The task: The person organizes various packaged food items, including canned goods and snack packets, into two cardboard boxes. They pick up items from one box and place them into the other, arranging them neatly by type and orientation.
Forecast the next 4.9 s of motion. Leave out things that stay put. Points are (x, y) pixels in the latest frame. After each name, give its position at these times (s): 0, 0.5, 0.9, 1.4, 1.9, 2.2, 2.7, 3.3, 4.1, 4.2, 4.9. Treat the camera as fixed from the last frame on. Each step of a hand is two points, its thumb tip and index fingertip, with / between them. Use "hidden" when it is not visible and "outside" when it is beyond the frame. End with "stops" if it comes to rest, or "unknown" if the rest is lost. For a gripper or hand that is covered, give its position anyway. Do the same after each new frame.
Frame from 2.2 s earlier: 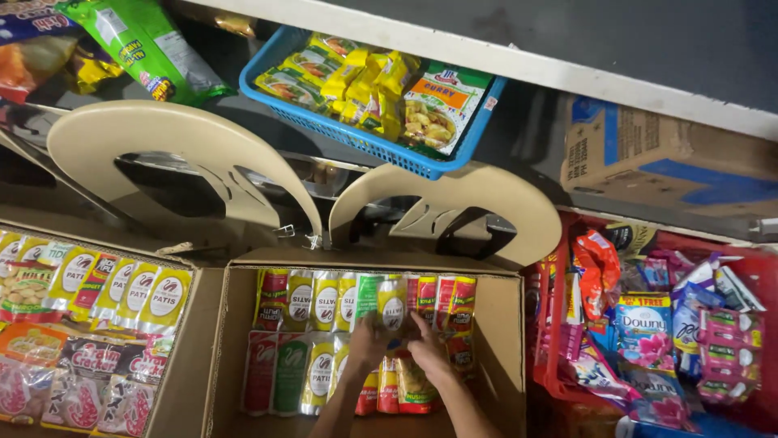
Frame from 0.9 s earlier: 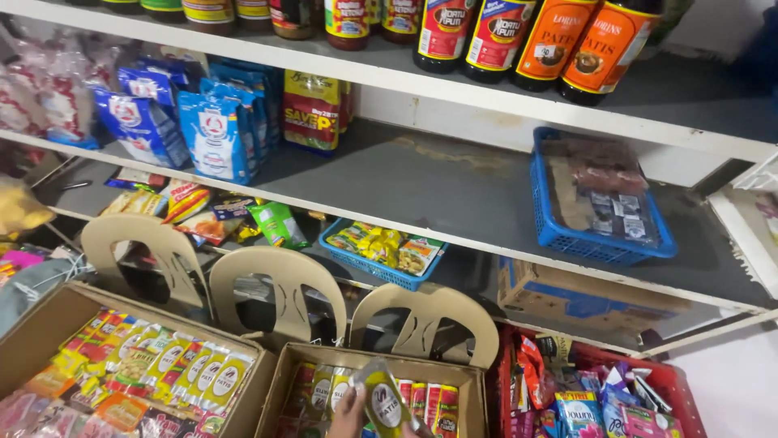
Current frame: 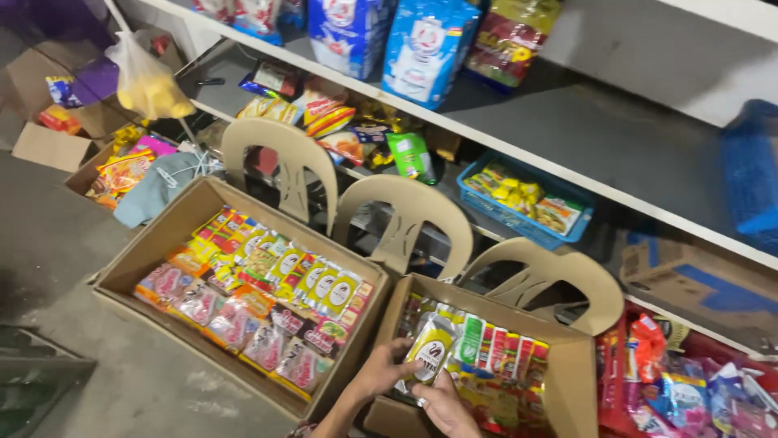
yellow Patis pouch: (429, 353) (364, 347) (358, 359) (329, 330) (342, 301) (356, 295) stops
left hand: (421, 364)/(419, 343) (356, 356)/(356, 334) (348, 383)/(347, 349) (316, 348)/(318, 322) (327, 312)/(332, 288) (336, 304)/(343, 282) (338, 302)/(347, 281) (338, 298)/(344, 280) (451, 358)/(455, 343) (458, 357)/(460, 343) (478, 351)/(470, 336)
right hand: (415, 389)/(418, 358) (348, 387)/(355, 361) (348, 401)/(353, 371) (329, 358)/(351, 326) (334, 323)/(356, 304) (344, 306)/(368, 301) (340, 306)/(356, 294) (327, 299)/(336, 288) (475, 370)/(476, 365) (479, 367)/(479, 362) (474, 353)/(476, 345)

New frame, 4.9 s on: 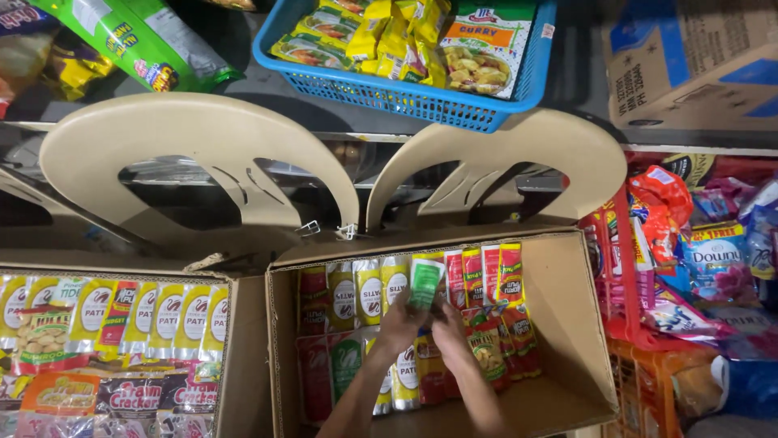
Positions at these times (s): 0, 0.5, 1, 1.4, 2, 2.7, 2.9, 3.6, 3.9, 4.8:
green Silver Swan pouch: (424, 285) (427, 320) (337, 357) (210, 393) (147, 382) (207, 305) (211, 299) (213, 379) (225, 371) (205, 398)
left hand: (424, 310)/(411, 289) (407, 300)/(414, 304) (339, 355)/(355, 326) (185, 392)/(218, 392) (125, 392)/(138, 365) (193, 346)/(188, 298) (199, 340)/(190, 300) (175, 427)/(190, 374) (188, 402)/(195, 361) (297, 386)/(289, 359)
right hand: (421, 312)/(423, 296) (430, 327)/(434, 318) (372, 349)/(383, 331) (258, 344)/(263, 339) (177, 342)/(201, 318) (210, 352)/(212, 318) (205, 357)/(212, 317) (187, 437)/(208, 400) (200, 432)/(222, 391) (381, 382)/(387, 362)

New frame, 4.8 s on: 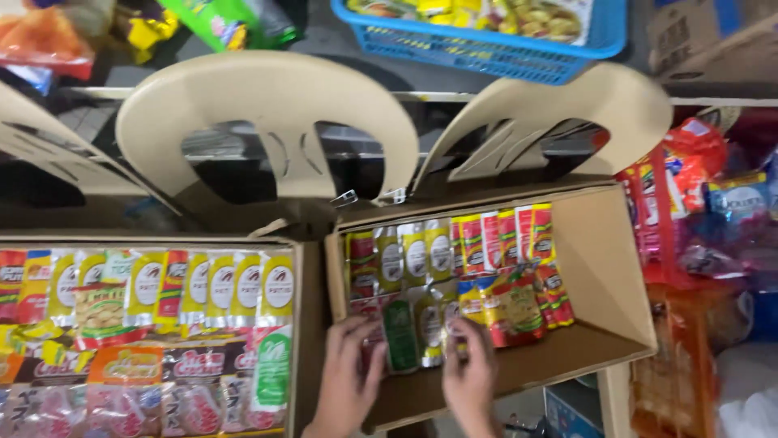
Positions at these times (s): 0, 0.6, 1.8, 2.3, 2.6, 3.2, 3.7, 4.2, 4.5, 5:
yellow and red Mang Tomas pouch: (489, 310) (499, 306) (500, 322) (386, 408) (280, 437) (256, 366) (263, 339) (260, 341) (247, 349) (242, 364)
left hand: (381, 348)/(372, 323) (490, 319)/(481, 287) (504, 360)/(488, 327) outside/(369, 408) outside (247, 389)/(233, 366) (253, 358)/(247, 324) (255, 359)/(248, 327) (256, 372)/(242, 347) (365, 399)/(360, 371)
right hand: (451, 340)/(454, 321) (512, 330)/(528, 270) (499, 340)/(495, 314) (398, 373)/(389, 359) (287, 414)/(282, 401) (262, 386)/(276, 355) (265, 369)/(273, 332) (262, 377)/(273, 336) (250, 429)/(257, 398) (398, 398)/(403, 374)

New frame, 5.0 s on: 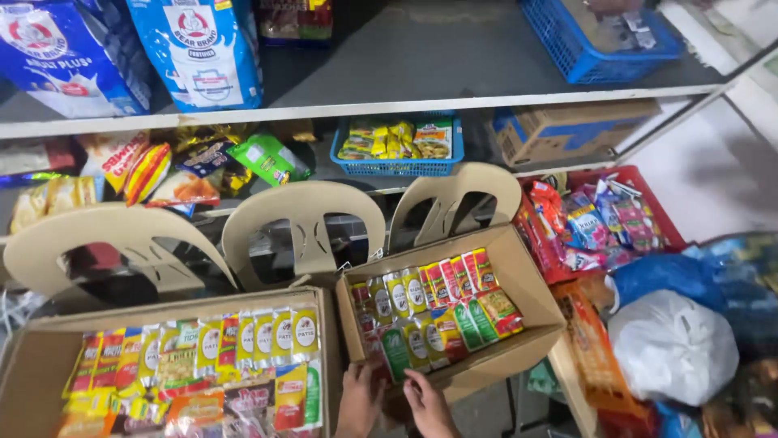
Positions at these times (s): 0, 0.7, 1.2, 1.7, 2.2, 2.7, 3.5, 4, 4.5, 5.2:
yellow and red Mang Tomas pouch: (450, 333) (450, 333) (450, 333) (440, 325) (430, 329) (383, 368) (323, 395) (287, 394) (250, 399) (268, 381)
left hand: (382, 381)/(375, 361) (443, 365)/(438, 351) (444, 350)/(431, 338) (446, 339)/(441, 336) (436, 350)/(424, 339) (384, 398)/(378, 367) (323, 424)/(320, 395) (288, 428)/(282, 398) (250, 429)/(248, 404) (268, 411)/(263, 369)
right hand: (406, 386)/(406, 370) (482, 341)/(480, 335) (456, 345)/(455, 340) (452, 350)/(447, 332) (440, 363)/(441, 322) (403, 327)/(389, 327) (320, 356)/(318, 360) (289, 347)/(288, 351) (256, 410)/(264, 368) (274, 398)/(281, 369)

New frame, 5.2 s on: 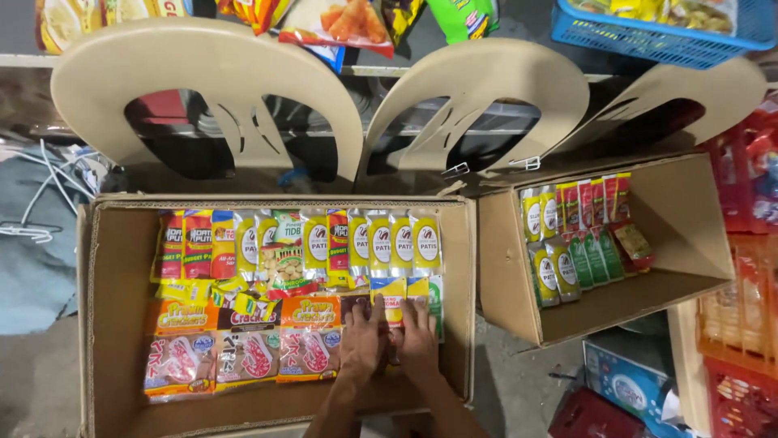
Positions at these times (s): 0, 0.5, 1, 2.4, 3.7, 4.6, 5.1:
yellow Patis pouch: (565, 270) (565, 270) (565, 270) (540, 284) (578, 295) (499, 316) (502, 334)
left hand: (385, 339)/(378, 294) (392, 361)/(377, 316) (472, 373)/(466, 338) (544, 292)/(530, 278) (597, 332)/(576, 272) (512, 370)/(498, 328) (515, 389)/(500, 351)
right hand: (396, 328)/(405, 299) (434, 369)/(441, 339) (492, 365)/(505, 340) (557, 275)/(550, 273) (597, 275)/(579, 272) (532, 292)/(517, 284) (529, 314)/(514, 304)

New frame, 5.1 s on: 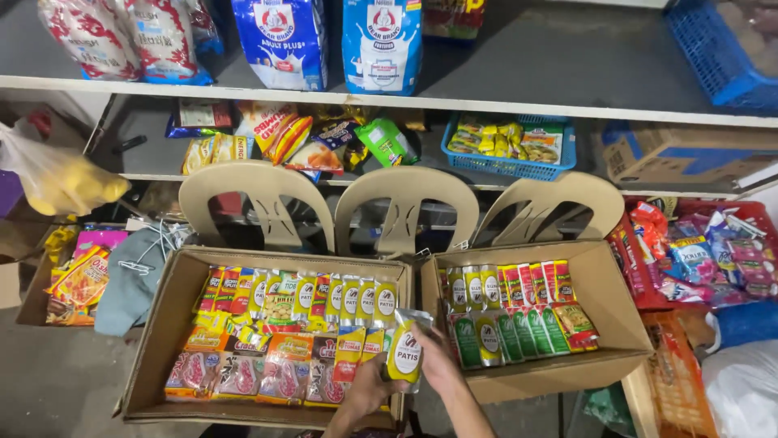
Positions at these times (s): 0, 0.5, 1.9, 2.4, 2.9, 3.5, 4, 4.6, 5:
yellow Patis pouch: (407, 350) (379, 359) (312, 348) (322, 342) (325, 336) (320, 344) (322, 344) hidden hidden
left hand: (408, 387)/(403, 361) (374, 378)/(377, 360) (305, 338)/(306, 336) (320, 330)/(319, 323) (325, 330)/(323, 319) (327, 345)/(328, 330) (384, 363)/(389, 353) (481, 389)/(482, 378) (485, 379)/(483, 369)
right hand: (415, 328)/(411, 324) (396, 336)/(389, 334) (300, 372)/(329, 348) (321, 373)/(337, 343) (316, 363)/(337, 340) (325, 374)/(339, 353) (391, 378)/(405, 367) (500, 420)/(506, 408) (525, 417)/(523, 406)

